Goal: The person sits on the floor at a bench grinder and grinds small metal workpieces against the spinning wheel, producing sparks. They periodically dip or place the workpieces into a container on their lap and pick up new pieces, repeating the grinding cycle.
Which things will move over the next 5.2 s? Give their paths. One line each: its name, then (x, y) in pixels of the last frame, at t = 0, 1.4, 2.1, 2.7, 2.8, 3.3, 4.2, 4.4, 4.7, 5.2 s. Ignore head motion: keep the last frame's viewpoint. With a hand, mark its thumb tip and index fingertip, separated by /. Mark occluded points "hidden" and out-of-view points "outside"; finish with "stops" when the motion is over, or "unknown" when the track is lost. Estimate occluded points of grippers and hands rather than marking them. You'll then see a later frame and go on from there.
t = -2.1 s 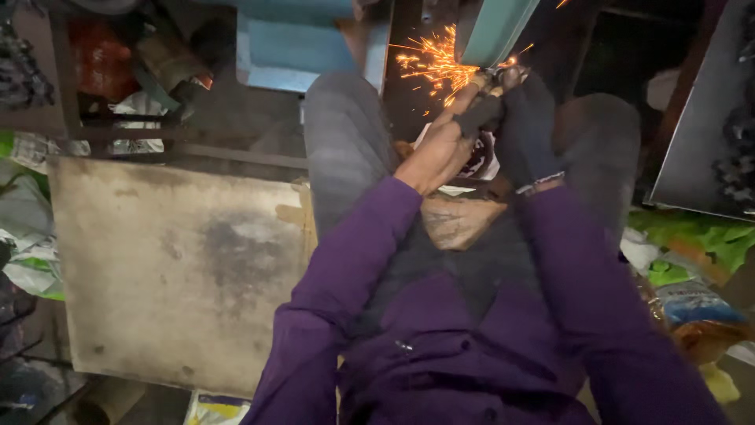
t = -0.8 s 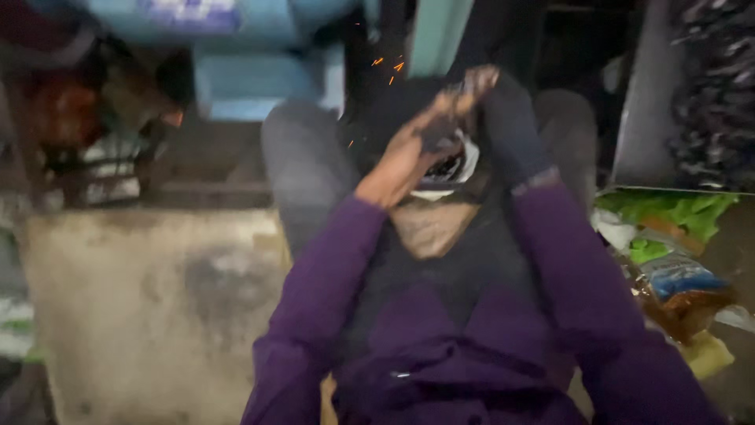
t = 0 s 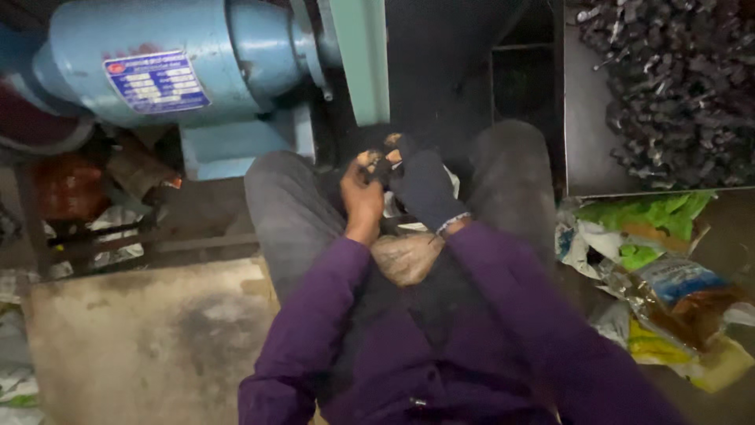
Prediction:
small metal workpiece: (385, 162) (388, 139) (399, 135) (388, 136) (387, 142) (396, 139) hidden hidden hidden hidden
left hand: (386, 163)/(382, 146) (374, 152)/(389, 139) (390, 159)/(392, 134) (384, 162)/(388, 149) (380, 159)/(386, 147) (383, 162)/(389, 139) (418, 233)/(425, 202) (413, 242)/(432, 208) (428, 244)/(448, 205) (382, 159)/(391, 155)
right hand: (392, 168)/(390, 137) (396, 143)/(392, 160) (404, 135)/(389, 138) (387, 162)/(383, 168) (390, 164)/(386, 174) (402, 137)/(395, 134) (589, 35)/(603, 18) (595, 49)/(603, 34) (589, 100)/(589, 84) (403, 189)/(391, 166)

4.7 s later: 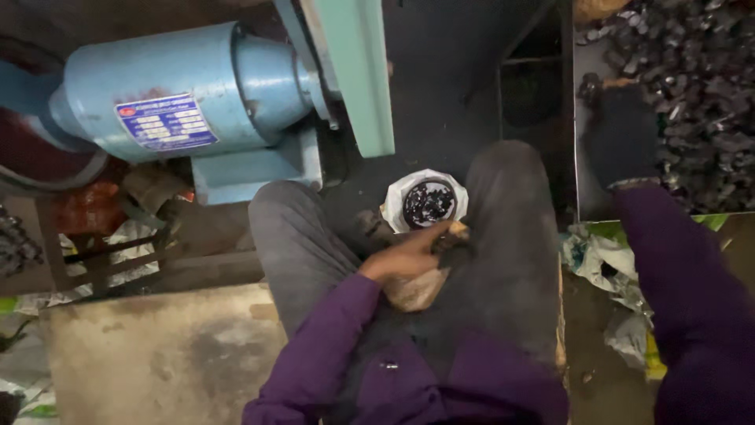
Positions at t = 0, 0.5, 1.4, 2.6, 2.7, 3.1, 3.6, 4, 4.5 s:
small metal workpiece: hidden hidden hidden (407, 159) (401, 159) (397, 159) (392, 196) (416, 153) (398, 156)
left hand: (435, 261)/(455, 221) (388, 174)/(398, 170) (399, 218)/(405, 195) (393, 196)/(395, 166) (392, 190)/(393, 159) (384, 167)/(398, 152) (382, 182)/(388, 166) (403, 181)/(407, 157) (390, 174)/(396, 159)
right hand: (601, 114)/(601, 97) (409, 210)/(397, 187) (526, 84)/(533, 62) (401, 178)/(394, 177) (402, 177)/(399, 166) (404, 162)/(391, 170) (395, 194)/(391, 186) (423, 156)/(413, 161) (395, 177)/(395, 182)

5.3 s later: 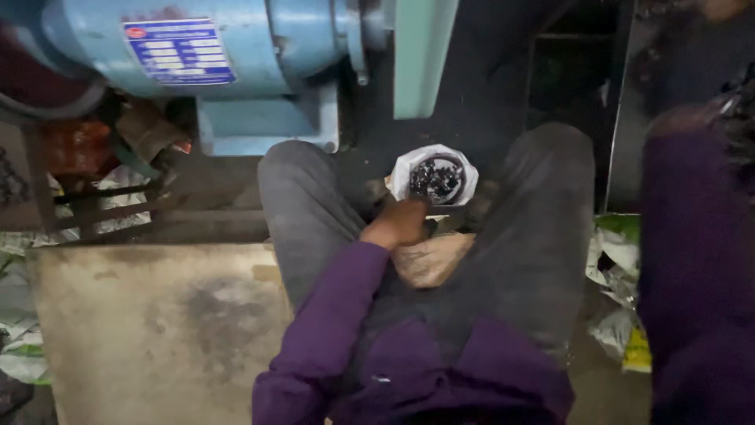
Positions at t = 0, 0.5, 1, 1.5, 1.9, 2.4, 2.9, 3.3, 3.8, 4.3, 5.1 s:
small metal workpiece: hidden hidden hidden hidden hidden (410, 151) (426, 126) (421, 123) (418, 153) (431, 120) (427, 141)
left hand: (431, 225)/(431, 206) (428, 220)/(431, 190) (434, 172)/(441, 144) (407, 149)/(412, 152) (401, 156)/(401, 146) (396, 163)/(406, 146) (408, 159)/(415, 126) (403, 139)/(418, 125) (404, 152)/(409, 140) (425, 165)/(431, 127) (402, 147)/(415, 129)
right hand: (684, 15)/outside (658, 61)/(669, 42) (523, 83)/(523, 76) (503, 100)/(502, 99) (437, 172)/(430, 158) (409, 158)/(401, 164) (424, 146)/(415, 140) (427, 132)/(416, 135) (423, 163)/(425, 141) (443, 133)/(437, 136) (430, 147)/(429, 135)

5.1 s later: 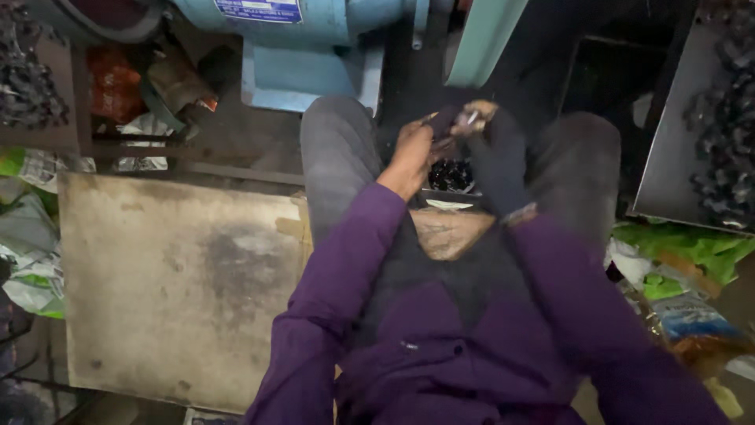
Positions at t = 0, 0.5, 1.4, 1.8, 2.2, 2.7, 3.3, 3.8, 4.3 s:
small metal workpiece: hidden hidden (462, 98) (465, 104) (467, 100) (457, 117) (465, 96) (463, 122) hidden
left hand: (440, 123)/(455, 107) (471, 235)/(518, 215) (440, 127)/(451, 114) (445, 131)/(453, 107) (451, 104)/(472, 100) (432, 130)/(438, 100) (449, 123)/(456, 113) (442, 115)/(454, 109) (496, 218)/(528, 197)
right hand: (474, 121)/(474, 110) (675, 119)/(684, 112) (465, 109)/(451, 113) (464, 128)/(465, 117) (475, 104)/(461, 110) (469, 115)/(457, 114) (458, 126)/(451, 133) (469, 126)/(476, 111) (711, 22)/(719, 23)

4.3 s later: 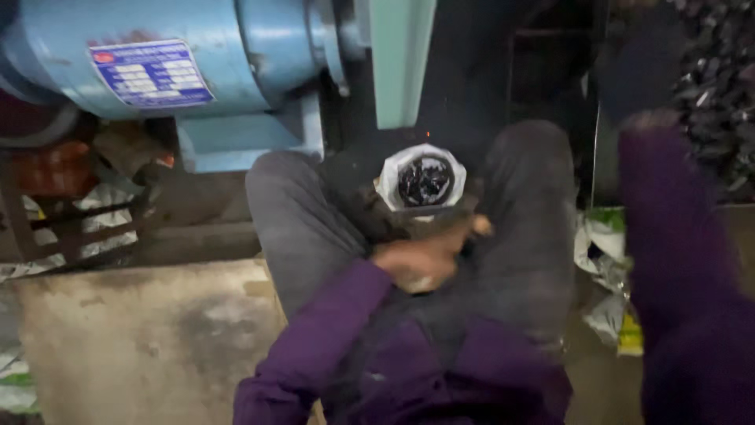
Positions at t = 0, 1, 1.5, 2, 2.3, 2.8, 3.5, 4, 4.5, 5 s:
small metal workpiece: hidden (406, 125) (406, 139) (407, 135) (401, 151) (412, 142) (405, 153) hidden hidden hidden
left hand: (459, 238)/(485, 211) (388, 159)/(395, 133) (394, 157)/(403, 136) (397, 155)/(405, 135) (388, 153)/(393, 134) (403, 164)/(404, 134) (383, 157)/(394, 134) (443, 258)/(484, 233) (402, 167)/(408, 148) (387, 162)/(393, 139)
right hand: (618, 16)/(626, 15) (409, 148)/(397, 149) (407, 168)/(406, 163) (417, 157)/(410, 152) (409, 151)/(402, 152) (408, 166)/(404, 162) (406, 157)/(407, 142) (615, 60)/(638, 37) (434, 152)/(437, 125) (405, 146)/(397, 152)

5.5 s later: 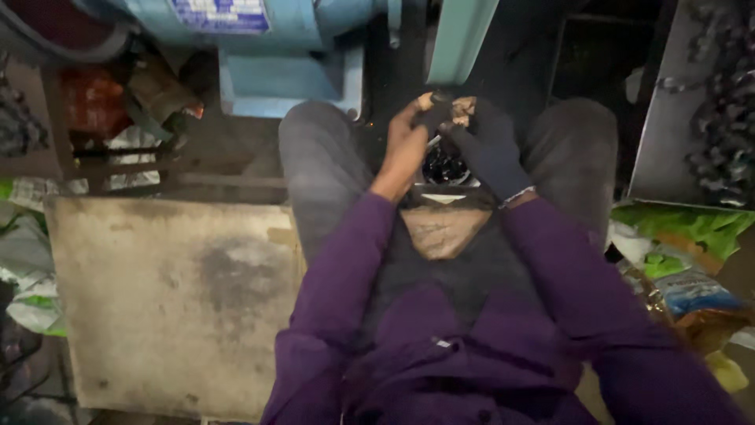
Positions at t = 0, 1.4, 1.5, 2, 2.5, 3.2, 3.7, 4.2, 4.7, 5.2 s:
small metal workpiece: (446, 102) (455, 108) (448, 94) (439, 122) (546, 97) hidden hidden hidden hidden hidden
small metal workpiece: hidden hidden hidden hidden hidden (431, 137) (452, 102) (452, 97) (441, 133) (472, 91)
thin metal rod: (433, 141) (428, 139) (427, 140) (425, 144) (494, 120) hidden hidden hidden hidden hidden
left hand: (426, 125)/(437, 96) (449, 129)/(445, 100) (433, 122)/(439, 98) (424, 117)/(437, 103) (467, 165)/(481, 150) (422, 126)/(419, 107) (430, 134)/(435, 110) (432, 112)/(447, 96) (422, 126)/(430, 108) (451, 133)/(459, 100)
right hand: (449, 122)/(447, 111) (451, 136)/(446, 128) (443, 126)/(438, 127) (437, 136)/(443, 127) (559, 93)/(556, 85) (437, 148)/(430, 156) (454, 114)/(446, 114) (460, 106)/(445, 111) (441, 144)/(440, 134) (482, 101)/(474, 96)

